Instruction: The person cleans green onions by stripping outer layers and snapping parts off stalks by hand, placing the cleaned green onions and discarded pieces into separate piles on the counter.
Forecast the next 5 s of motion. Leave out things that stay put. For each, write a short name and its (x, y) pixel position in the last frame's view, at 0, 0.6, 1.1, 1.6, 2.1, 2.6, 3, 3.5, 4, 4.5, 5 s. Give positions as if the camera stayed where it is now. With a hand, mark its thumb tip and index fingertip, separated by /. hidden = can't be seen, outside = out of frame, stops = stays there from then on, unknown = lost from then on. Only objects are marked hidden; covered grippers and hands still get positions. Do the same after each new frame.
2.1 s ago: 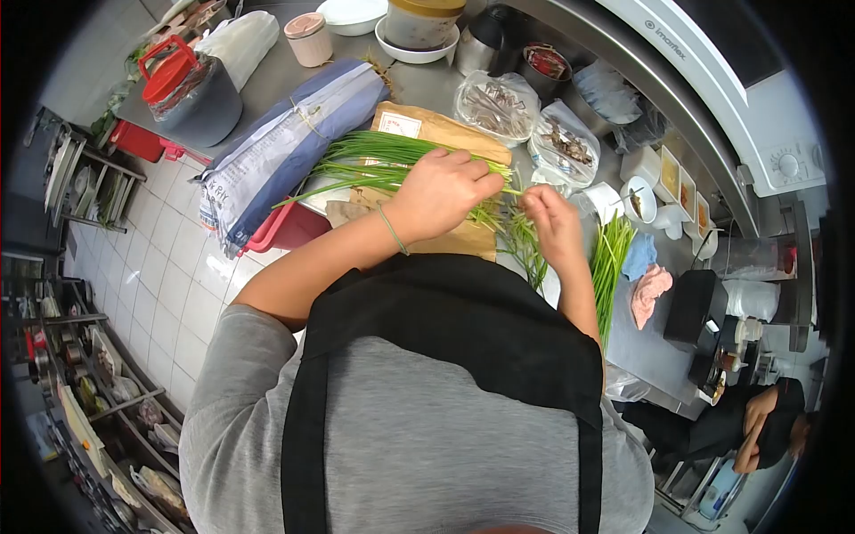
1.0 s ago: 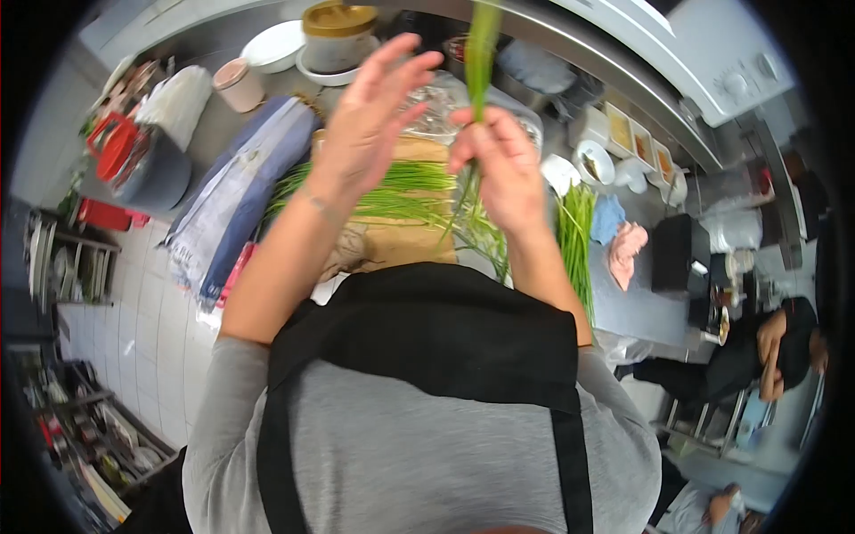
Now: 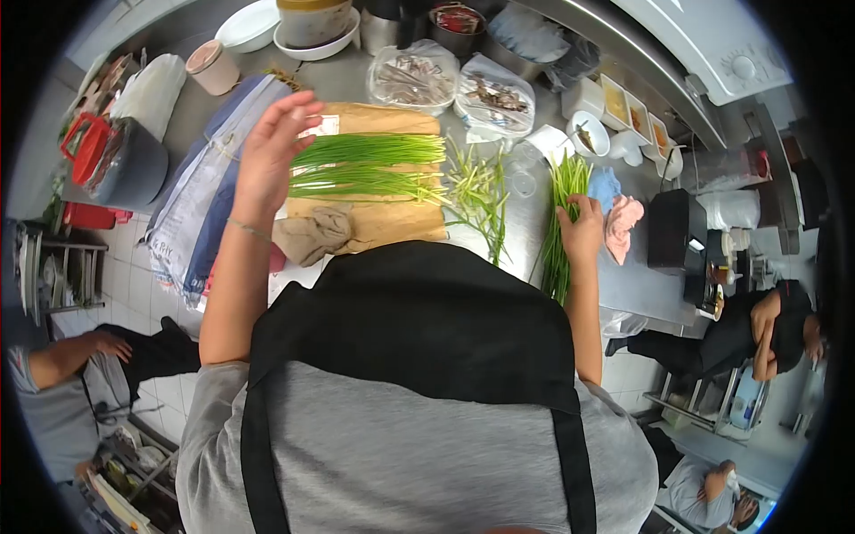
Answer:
green onion stalk: hidden hidden (426, 145) (402, 162) (399, 158) (412, 160) (405, 160) (417, 172) (411, 164) (425, 174) (415, 168)
left hand: (297, 108)/(310, 97) (385, 168)/(392, 153) (388, 141)/(392, 119) (397, 149)/(391, 146) (404, 159)/(412, 163) (417, 163)/(418, 174) (399, 165)/(395, 167) (414, 177)/(409, 177) (404, 169)/(399, 163) (420, 177)/(420, 174) (412, 174)/(412, 170)
right hand: (560, 211)/(572, 201) (463, 198)/(464, 189) (463, 150)/(468, 143) (428, 164)/(419, 154) (455, 167)/(452, 157) (441, 153)/(433, 154) (504, 154)/(509, 151) (445, 170)/(447, 156) (490, 191)/(490, 182) (473, 169)/(476, 162) (482, 200)/(484, 186)

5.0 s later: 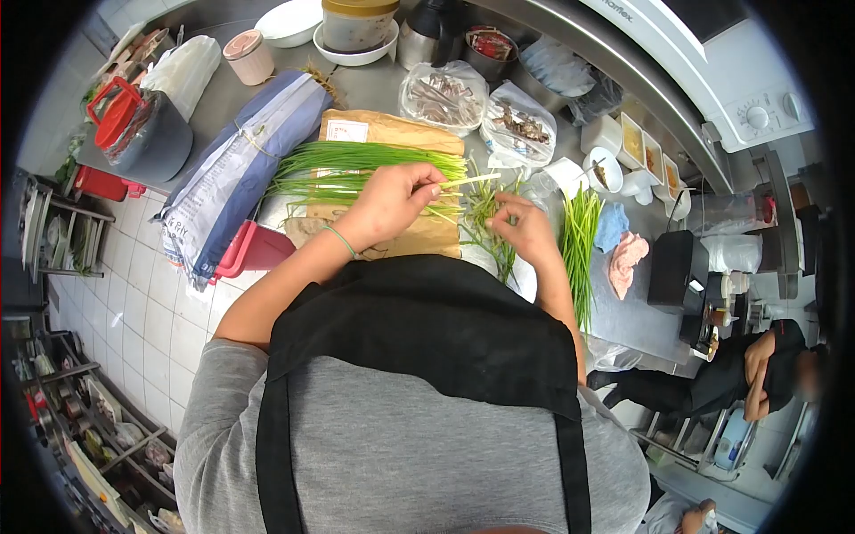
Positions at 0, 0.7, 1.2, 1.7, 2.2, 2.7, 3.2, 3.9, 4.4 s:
green onion stalk: (441, 186) (453, 186) (460, 186) (457, 173) (588, 195) (696, 270) hidden hidden hidden
green onion stalk: hidden hidden hidden hidden hidden hidden (448, 183) (457, 188) (569, 198)
left hand: (438, 190)/(438, 186) (448, 190)/(447, 186) (452, 191)/(454, 186) (448, 183)/(444, 182) (450, 184)/(451, 180) (413, 201)/(417, 196) (433, 187)/(431, 181) (455, 190)/(451, 188) (446, 205)/(442, 198)
right hand: (498, 223)/(501, 210) (552, 173)/(545, 171) (483, 192)/(488, 175) (508, 196)/(506, 188) (688, 226)/(679, 204) (706, 224)/(707, 219) (515, 197)/(514, 184) (487, 205)/(487, 194) (640, 198)/(631, 200)

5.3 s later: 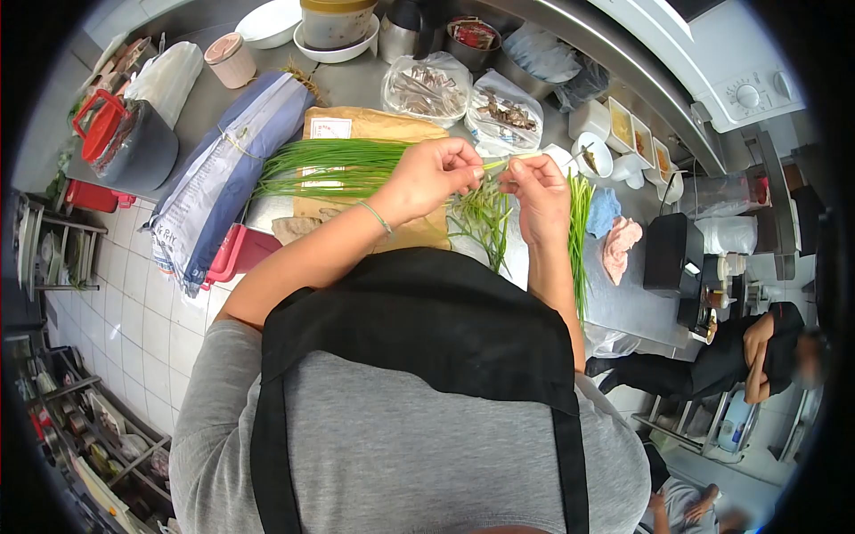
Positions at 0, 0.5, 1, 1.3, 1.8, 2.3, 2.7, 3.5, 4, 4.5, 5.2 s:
green onion stalk: (486, 167) (485, 174) (491, 182) (542, 193) (536, 176) (537, 178) (593, 187) (540, 176) stops
left hand: (479, 173)/(479, 168) (476, 179)/(477, 178) (489, 181)/(486, 184) (460, 188)/(454, 189) (468, 181)/(472, 175) (512, 198)/(503, 191) (420, 175)/(412, 175) (525, 189)/(523, 173) (485, 185)/(482, 181) (514, 183)/(514, 162) (506, 172)/(503, 168)
right hand: (516, 163)/(515, 161) (519, 160)/(510, 157) (511, 167)/(505, 165) (636, 178)/(630, 175) (606, 175)/(604, 168) (598, 168)/(593, 163) (673, 196)/(670, 189) (610, 167)/(607, 163) unknown

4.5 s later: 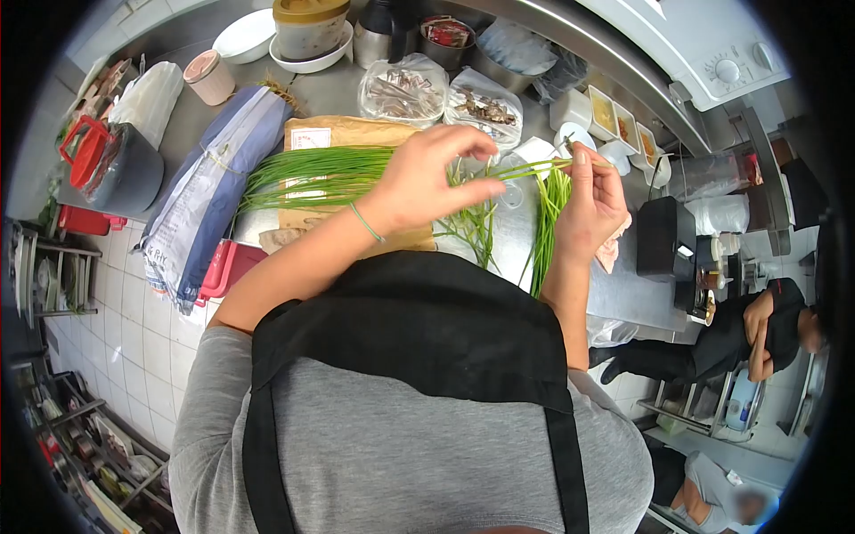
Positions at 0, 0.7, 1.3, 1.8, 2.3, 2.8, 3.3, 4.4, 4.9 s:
green onion stalk: (510, 174) (512, 169) (537, 188) (536, 186) (534, 186) (512, 172) (503, 179) (569, 219) (632, 196)
left hand: (489, 179)/(487, 157) (482, 168)/(479, 165) (517, 189)/(522, 158) (518, 182)/(516, 174) (475, 142)/(476, 151) (508, 185)/(505, 200) (504, 188)/(498, 204) (462, 194)/(456, 194) (458, 196)/(460, 191)
right hand: (580, 154)/(578, 151) (589, 167)/(586, 158) (605, 173)/(593, 158) (599, 182)/(587, 163) (593, 189)/(587, 168) (562, 172)/(571, 154) (523, 173)/(516, 159) (574, 187)/(577, 182) (636, 188)/(628, 189)

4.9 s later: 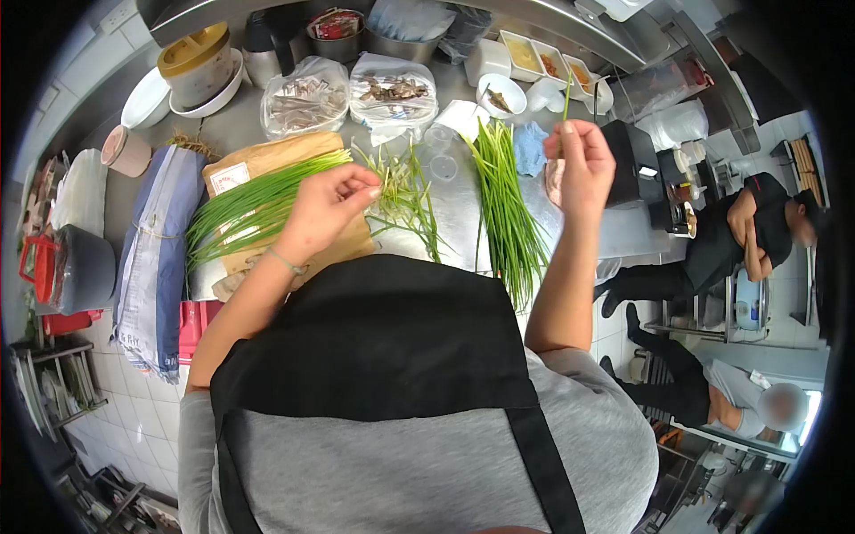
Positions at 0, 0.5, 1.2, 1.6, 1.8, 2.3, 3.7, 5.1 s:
green onion stalk: (564, 133) (535, 194) hidden hidden hidden hidden hidden hidden
green onion stalk: hidden hidden hidden (322, 194) (311, 189) (331, 177) stops
left hand: (374, 192)/(376, 186) (317, 191)/(316, 170) (307, 205)/(303, 201) (302, 204)/(297, 197) (299, 199)/(294, 193) (336, 183)/(336, 177) (329, 186)/(323, 182) (337, 187)/(340, 204)
right hand: (565, 125)/(557, 127) (539, 159)/(547, 164) (432, 168)/(428, 161) (347, 195)/(345, 183) (342, 188)/(340, 179) (348, 173)/(347, 169) (370, 176)/(371, 175) (413, 169)/(411, 156)

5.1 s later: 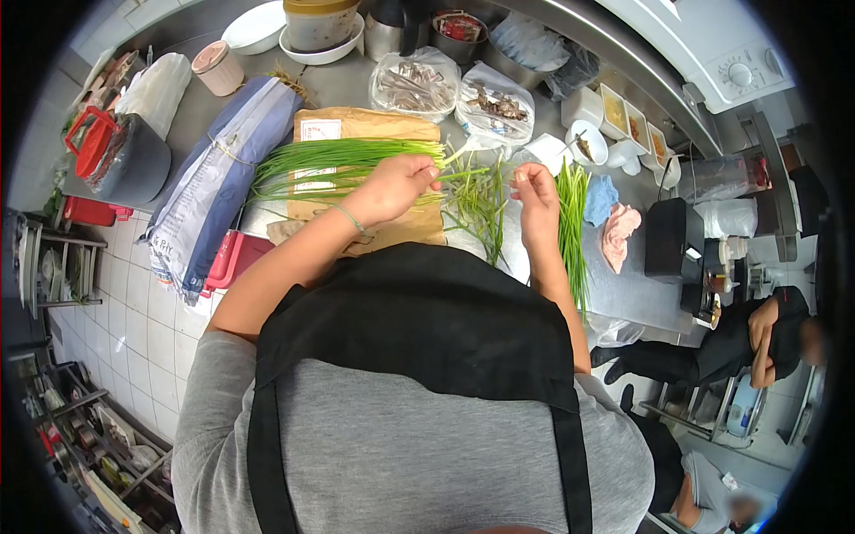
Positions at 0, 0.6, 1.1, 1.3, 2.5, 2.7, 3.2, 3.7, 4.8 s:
green onion stalk: (438, 168) (451, 190) (467, 182) (505, 160) (465, 160) (469, 170) (446, 168) (463, 160) (538, 157)
left hand: (438, 174)/(433, 190) (452, 194)/(450, 211) (454, 191)/(450, 200) (442, 182)/(443, 191) (463, 164)/(465, 176) (467, 168)/(467, 183) (452, 154)/(453, 170) (461, 152)/(463, 172) (481, 85)/(479, 66)
right hand: (506, 183)/(507, 171) (475, 187)/(463, 179) (502, 163)/(497, 171) (572, 157)/(559, 151) (525, 142)/(517, 143) (524, 143)/(511, 147) (479, 174)/(484, 168) (482, 162)/(484, 151) (592, 126)/(588, 124)

